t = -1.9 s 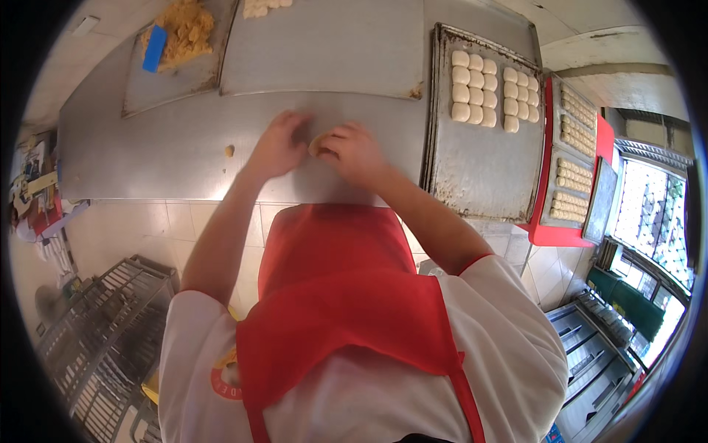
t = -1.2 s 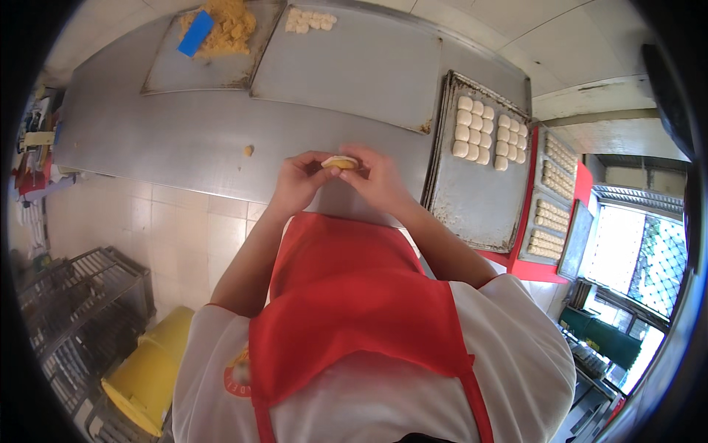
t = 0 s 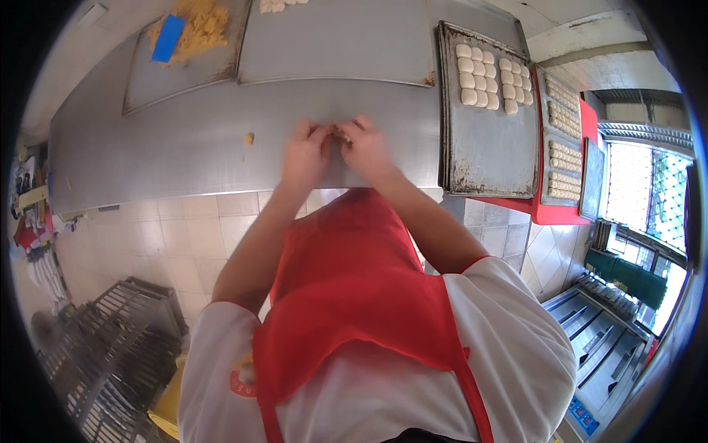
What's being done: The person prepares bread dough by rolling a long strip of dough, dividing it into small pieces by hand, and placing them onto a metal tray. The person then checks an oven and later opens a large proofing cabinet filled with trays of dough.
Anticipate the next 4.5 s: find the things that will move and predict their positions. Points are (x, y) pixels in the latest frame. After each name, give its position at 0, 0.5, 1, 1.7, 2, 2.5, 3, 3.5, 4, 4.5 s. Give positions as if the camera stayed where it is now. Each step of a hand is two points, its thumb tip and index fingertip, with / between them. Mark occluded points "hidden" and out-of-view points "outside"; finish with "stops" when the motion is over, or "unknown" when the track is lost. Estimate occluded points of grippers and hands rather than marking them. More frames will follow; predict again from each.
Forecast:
white dough piece: (337, 134) (328, 137) (331, 142) (525, 118) (549, 111) (563, 110) hidden hidden hidden hidden
blue plastic dough scraper: (168, 39) (168, 39) (168, 39) (168, 39) (168, 39) (168, 39) (168, 39) (168, 39) (168, 39) (152, 19)
left hand: (326, 144)/(331, 120) (321, 142)/(318, 120) (334, 127)/(327, 112) (491, 135)/(481, 105) (504, 122)/(510, 112) (503, 128)/(511, 115) (284, 161)/(265, 146) (270, 145)/(266, 140) (219, 150)/(217, 141) (172, 58)/(173, 57)
right hand: (342, 139)/(336, 126) (355, 133)/(345, 122) (349, 138)/(349, 122) (495, 121)/(499, 118) (515, 109)/(516, 108) (515, 121)/(519, 109) (487, 113)/(490, 99) (353, 141)/(348, 131) (196, 37)/(208, 9) (170, 8)/outside

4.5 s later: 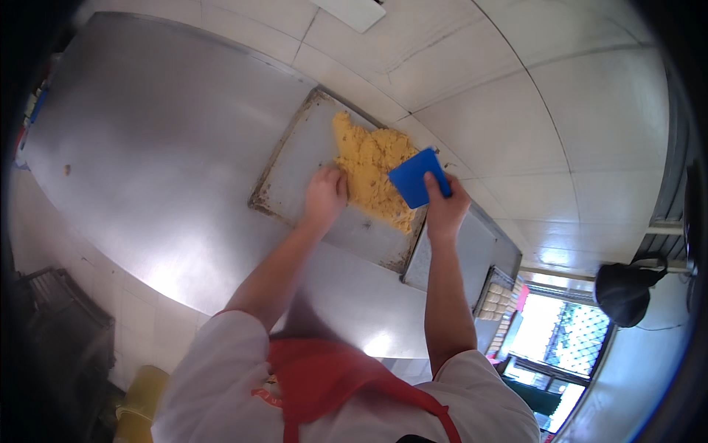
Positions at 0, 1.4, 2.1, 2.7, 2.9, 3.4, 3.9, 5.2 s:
blue plastic dough scraper: (419, 178) (346, 178) (338, 156) stops
yellow dough log: hidden (327, 182) (330, 223) (360, 333) (362, 344) (371, 316) (364, 340) (349, 314)
left hand: (343, 178)/(342, 176) (327, 190)/(334, 146) (315, 231)/(336, 190) (365, 331)/(351, 303) (362, 332)/(353, 309) (374, 305)/(368, 284) (362, 334)/(361, 307) (347, 335)/(364, 314)
right hand: (427, 175)/(433, 173) (360, 180)/(365, 184) (319, 252)/(354, 202) (354, 325)/(368, 297) (347, 342)/(373, 310) (358, 305)/(380, 278) (355, 328)/(375, 306) (352, 337)/(366, 321)

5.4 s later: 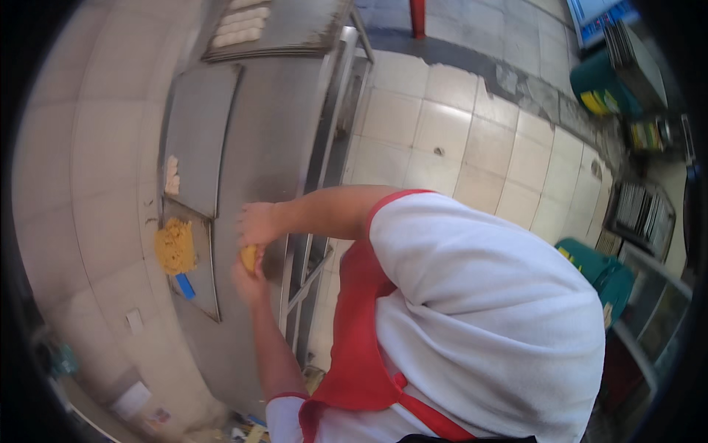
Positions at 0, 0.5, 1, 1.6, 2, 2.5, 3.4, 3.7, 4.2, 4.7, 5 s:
yellow dough log: (249, 257) (251, 242) (266, 237) (242, 231) (263, 232) (262, 235) (246, 246) stops
small yellow filling piece: hidden hidden hidden hidden hidden hidden (228, 148) (215, 186) (236, 175) (262, 163) (249, 135)
white dough piece: hidden hidden hidden hidden hidden hidden hidden hidden (218, 136) (269, 129) (264, 129)
left hand: (263, 253)/(239, 245) (234, 238)/(214, 241) (280, 256)/(253, 254) (231, 248)/(211, 249) (259, 254)/(237, 252) (255, 262)/(233, 261) (245, 184)/(226, 187) (213, 177)/(211, 180) (226, 191)/(235, 183) (245, 176)/(252, 159) (244, 151)/(252, 142)
right hand: (264, 249)/(251, 239) (229, 236)/(216, 216) (279, 252)/(254, 240) (234, 237)/(216, 216) (274, 232)/(250, 211) (259, 219)/(236, 209) (228, 162)/(229, 155) (181, 159)/(177, 159) (216, 135)/(219, 129) (242, 132)/(229, 136) (254, 130)/(242, 135)

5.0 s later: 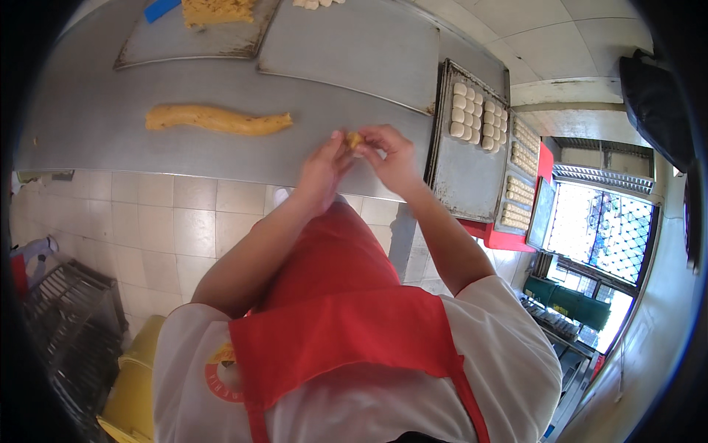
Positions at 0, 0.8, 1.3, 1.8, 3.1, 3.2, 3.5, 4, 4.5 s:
small yellow filling piece: (353, 140) (362, 145) (369, 155) (352, 149) hidden hidden hidden hidden hidden
white dough piece: (356, 149) (363, 139) (370, 146) (355, 144) (355, 143) (355, 147) (409, 152) (495, 152) (499, 153)
left hand: (337, 135)/(341, 129) (363, 153)/(360, 135) (365, 150)/(364, 140) (351, 156)/(359, 140) (348, 147)/(346, 127) (348, 151)/(348, 131) (407, 165)/(402, 146) (491, 180)/(497, 167) (475, 206)/(482, 195)
right hand: (359, 149)/(356, 135) (372, 152)/(370, 138) (378, 158)/(374, 141) (363, 159)/(364, 141) (354, 155)/(360, 136) (355, 157)/(361, 138) (414, 162)/(421, 147) (499, 153)/(500, 150) (499, 160)/(502, 153)

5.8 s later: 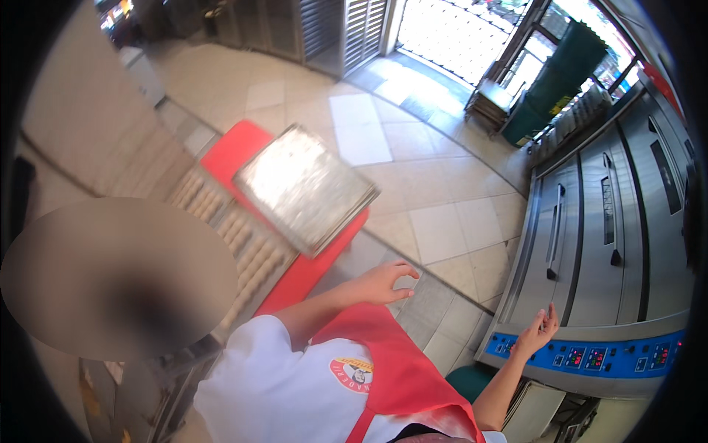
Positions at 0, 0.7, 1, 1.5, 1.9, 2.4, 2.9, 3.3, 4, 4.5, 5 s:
steel oven door with handle: (665, 175) (665, 175) (669, 182) (648, 149) (644, 159) (657, 145) (663, 165) (666, 179) stops
steel oven door with handle: (607, 210) (607, 210) (607, 210) (607, 210) (607, 210) (607, 210) (607, 210) (607, 210) (575, 208) (586, 206) (594, 203)
left hand: (412, 295)/(418, 280) (407, 191)/(398, 188) (419, 179)/(412, 181) (500, 114)/(498, 115) (512, 140)/(510, 141) (497, 137)/(493, 135) (474, 165)/(466, 164) (468, 148)/(460, 148) (456, 119)/(454, 120) (406, 137)/(401, 139) (451, 132)/(447, 134)
right hand: (545, 314)/(553, 306) (666, 213)/(665, 219) unknown

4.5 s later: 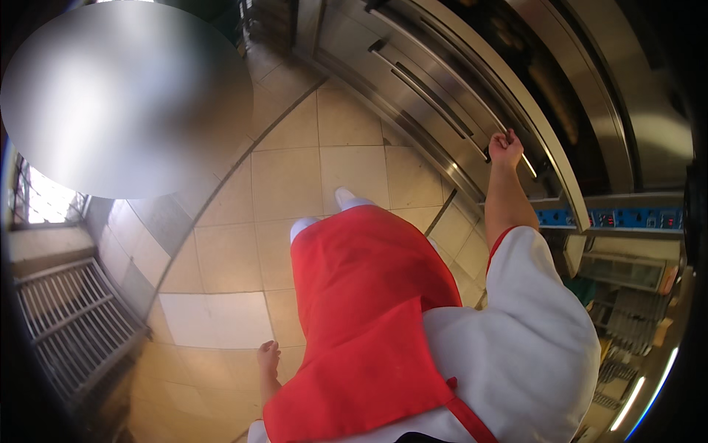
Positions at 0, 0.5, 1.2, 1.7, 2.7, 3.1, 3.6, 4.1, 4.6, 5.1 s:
steel oven door with handle: (470, 78) (473, 56) (485, 21) hidden hidden hidden hidden hidden hidden hidden
left hand: (274, 342)/(273, 341) (263, 288)/(261, 287) (443, 325)/(433, 328) (513, 370)/(507, 371) (526, 370)/(524, 367) (516, 438)/(514, 440) outside outside outside outside
right hand: (511, 134)/(509, 129) (527, 103)/(527, 104) (459, 110)/(450, 105) (464, 354)/(452, 356) (517, 431)/(516, 431) outside outside outside outside outside

